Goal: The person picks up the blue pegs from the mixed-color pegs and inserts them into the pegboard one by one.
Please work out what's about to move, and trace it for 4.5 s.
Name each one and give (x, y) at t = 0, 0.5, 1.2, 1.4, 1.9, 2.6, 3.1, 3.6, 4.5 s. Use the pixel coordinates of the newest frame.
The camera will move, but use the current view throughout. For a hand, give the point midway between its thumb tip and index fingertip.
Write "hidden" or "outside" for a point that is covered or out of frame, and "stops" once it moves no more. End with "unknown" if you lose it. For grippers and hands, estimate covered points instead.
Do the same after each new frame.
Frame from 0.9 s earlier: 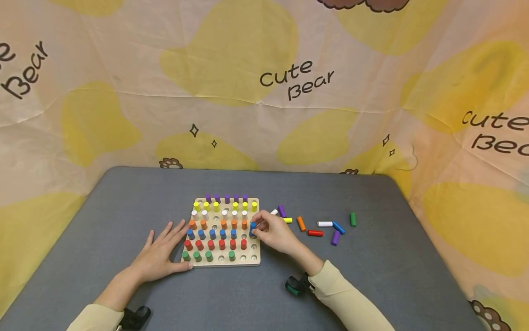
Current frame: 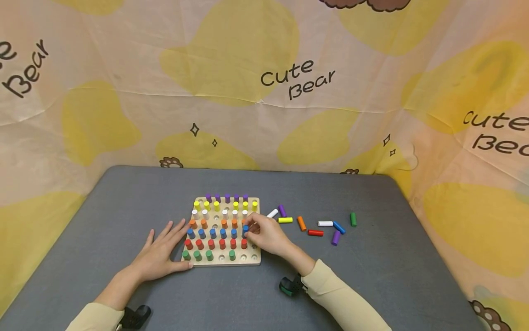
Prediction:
right hand: (242, 231) (241, 232) (241, 233) (241, 233) (242, 231) (270, 218) (292, 210) (315, 207) (335, 222)

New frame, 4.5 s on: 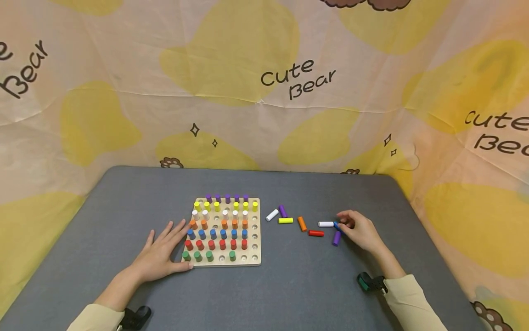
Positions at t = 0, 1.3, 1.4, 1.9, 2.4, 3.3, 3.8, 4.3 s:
blue peg: (337, 225) (338, 225) (338, 224) (332, 219) (313, 217) (278, 221) (265, 225) (257, 229)
right hand: (336, 222) (335, 226) (335, 225) (327, 220) (308, 218) (273, 222) (261, 227) (252, 231)

